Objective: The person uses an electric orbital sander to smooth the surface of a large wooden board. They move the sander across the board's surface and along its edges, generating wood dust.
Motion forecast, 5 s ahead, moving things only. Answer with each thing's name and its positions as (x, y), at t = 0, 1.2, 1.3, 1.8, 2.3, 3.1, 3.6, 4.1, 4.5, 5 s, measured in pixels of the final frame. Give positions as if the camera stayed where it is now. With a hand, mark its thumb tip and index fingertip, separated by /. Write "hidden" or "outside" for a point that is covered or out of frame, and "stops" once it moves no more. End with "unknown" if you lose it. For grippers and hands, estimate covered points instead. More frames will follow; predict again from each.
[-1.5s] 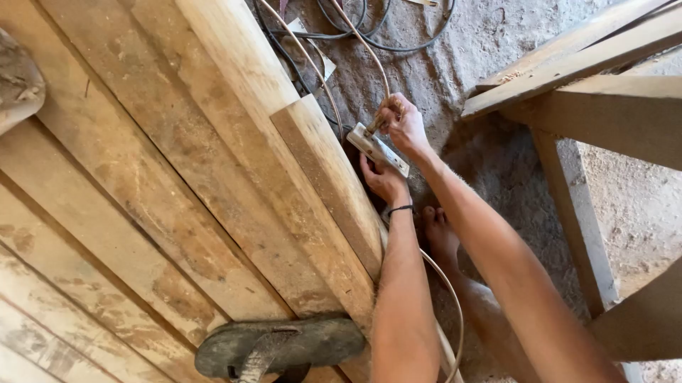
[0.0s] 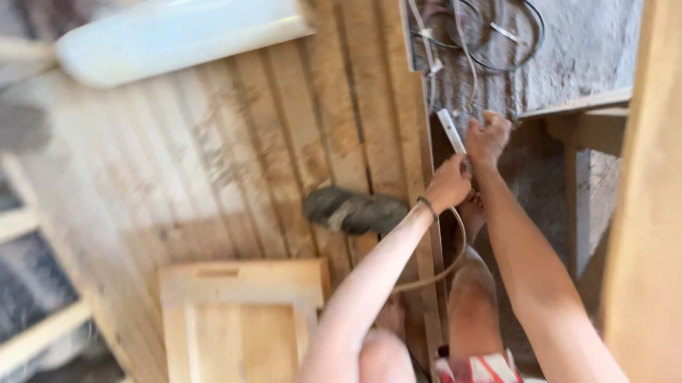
left hand: (466, 174)/(465, 155) outside outside outside outside outside outside outside outside outside
right hand: (476, 121)/(486, 115) outside outside outside outside outside outside outside outside outside

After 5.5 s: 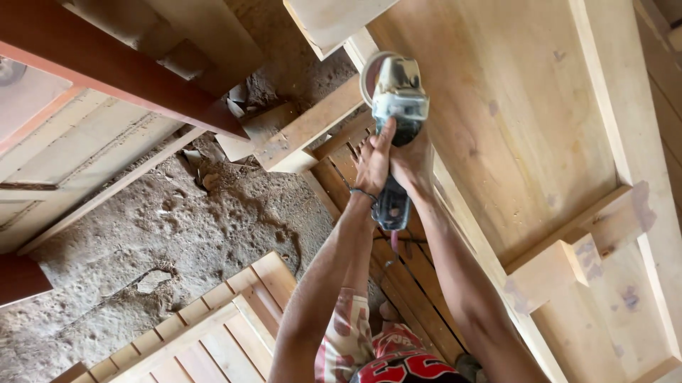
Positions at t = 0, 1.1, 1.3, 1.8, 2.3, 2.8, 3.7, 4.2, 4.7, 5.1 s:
angle grinder with sanding disc: (396, 128) (387, 139) (395, 181) (441, 284) (487, 336) (479, 323) (348, 163) (455, 271) (489, 304) (505, 303)
left hand: (389, 124)/(375, 134) (379, 133)/(363, 123) (387, 174)/(380, 168) (427, 265)/(418, 262) (468, 315)/(455, 305) (466, 304)/(448, 300) (320, 150)/(338, 137) (431, 253)/(427, 243) (476, 288)/(461, 288) (510, 331)/(485, 295)
right hand: (374, 140)/(401, 119) (363, 144)/(398, 134) (372, 182)/(402, 175) (413, 272)/(442, 264) (455, 316)/(481, 313) (449, 303)/(469, 302) (325, 160)/(360, 157) (430, 258)/(451, 258) (461, 291)/(479, 290) (499, 281)/(493, 276)

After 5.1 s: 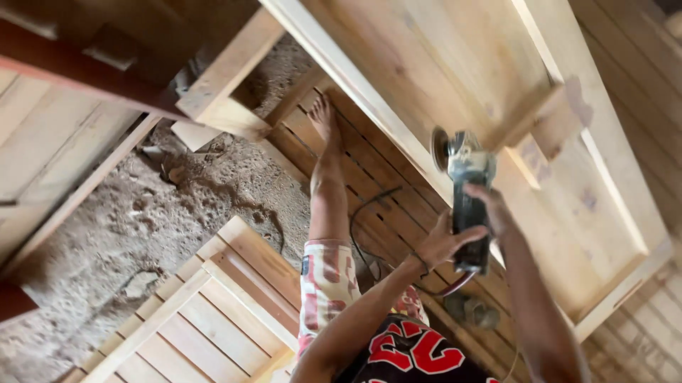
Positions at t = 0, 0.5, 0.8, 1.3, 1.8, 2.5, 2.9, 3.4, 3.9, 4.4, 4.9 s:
angle grinder with sanding disc: (469, 191) (395, 59) (373, 46) (401, 95) (448, 150) (482, 185) (479, 198) (459, 169) (462, 186) (481, 134) (461, 107)
left hand: (482, 228)/(457, 209) (441, 95)/(409, 91) (419, 80)/(399, 82) (439, 129)/(415, 122) (478, 178)/(456, 170) (509, 214)/(487, 201) (505, 222)/(490, 213) (484, 198)/(462, 187) (360, 145)/(353, 118) (352, 101)/(354, 99) (361, 99)/(366, 92)
right hand: (467, 188)/(463, 189) (383, 41)/(375, 54) (360, 30)/(356, 49) (386, 80)/(382, 93) (437, 134)/(433, 144) (476, 169)/(468, 177) (471, 183)/(466, 190) (454, 154)/(450, 159) (469, 178)/(449, 175) (477, 131)/(471, 130) (447, 107)/(454, 109)

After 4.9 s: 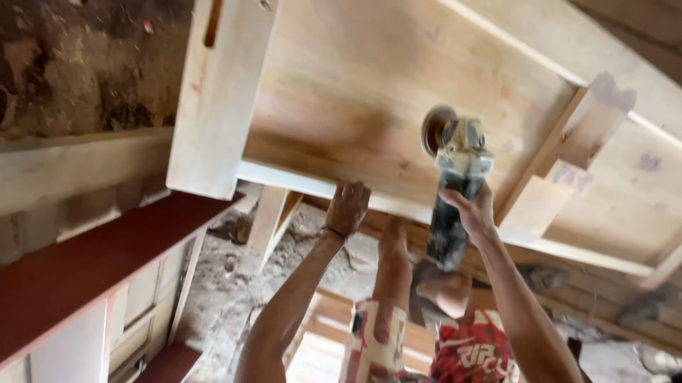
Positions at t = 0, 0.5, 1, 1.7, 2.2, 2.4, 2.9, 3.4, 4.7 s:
angle grinder with sanding disc: (458, 183) (422, 168) (387, 169) (408, 161) (329, 121) (394, 146) (401, 141) (309, 91) (448, 157)
left hand: (361, 200)/(362, 194) (429, 176)/(409, 175) (404, 167)/(387, 168) (429, 161)/(406, 159) (339, 114)/(333, 120) (412, 144)/(395, 148) (421, 135)/(396, 140) (316, 80)/(302, 104) (470, 156)/(429, 159)
right hand: (443, 194)/(453, 182) (403, 183)/(428, 162) (373, 187)/(398, 171) (391, 163)/(414, 161) (317, 145)/(342, 130) (378, 154)/(405, 148) (385, 141)/(405, 143) (290, 107)/(323, 98) (438, 160)/(451, 169)

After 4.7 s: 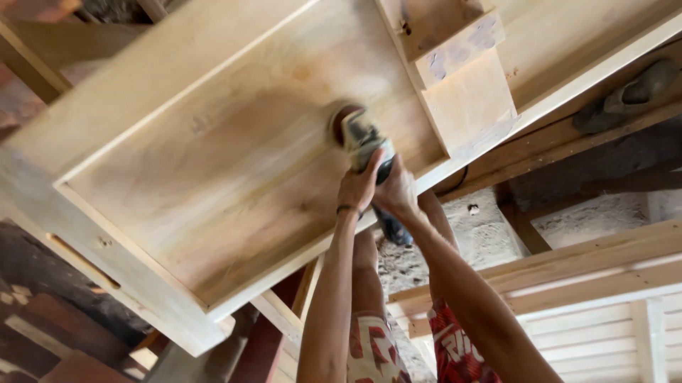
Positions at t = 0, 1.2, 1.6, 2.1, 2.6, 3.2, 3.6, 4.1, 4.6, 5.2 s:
angle grinder with sanding disc: (372, 162) (373, 87) (350, 113) (288, 163) (356, 123) (212, 200) (319, 123) (378, 108) (263, 209) (238, 245)
left hand: (380, 152)/(368, 168) (379, 64)/(362, 91) (355, 97)/(346, 121) (284, 157)/(298, 163) (364, 106)/(351, 124) (203, 196)/(230, 191) (321, 109)/(329, 122) (392, 93)/(385, 103) (260, 203)/(274, 201) (226, 242)/(248, 235)
right hand: (362, 179)/(389, 163) (354, 103)/(387, 83) (333, 129)/(365, 109) (291, 188)/(305, 156) (335, 135)/(366, 118) (210, 232)/(221, 197) (299, 138)/(319, 111) (356, 119)/(381, 104) (257, 231)/(275, 202) (233, 263)/(249, 234)

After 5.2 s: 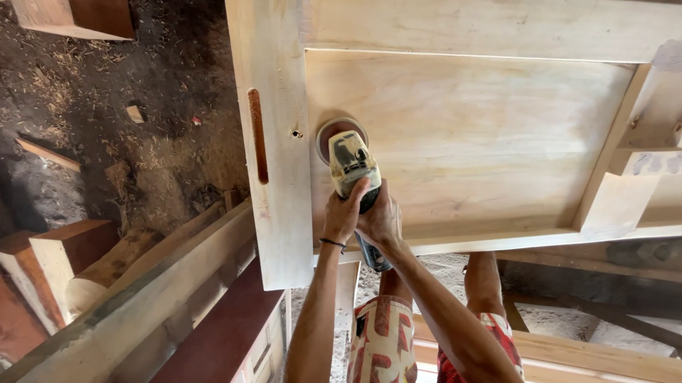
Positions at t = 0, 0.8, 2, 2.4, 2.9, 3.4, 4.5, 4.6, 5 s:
angle grinder with sanding disc: (358, 189) (366, 116) (478, 72) (523, 63) (590, 68) (501, 94) (475, 141) (506, 141) (563, 150)
left hand: (365, 182)/(363, 184) (372, 101)/(366, 119) (489, 60)/(463, 77) (542, 50)/(503, 70) (629, 52)/(571, 69) (526, 83)/(484, 98) (489, 139)/(465, 148) (526, 138)/(494, 144) (596, 146)/(546, 146)
right hand: (345, 204)/(372, 185) (349, 133)/(381, 117) (471, 97)/(495, 75) (516, 90)/(539, 72) (575, 75)/(599, 66) (485, 105)/(513, 91) (470, 159)/(490, 150) (497, 154)/(516, 149) (552, 156)/(567, 157)

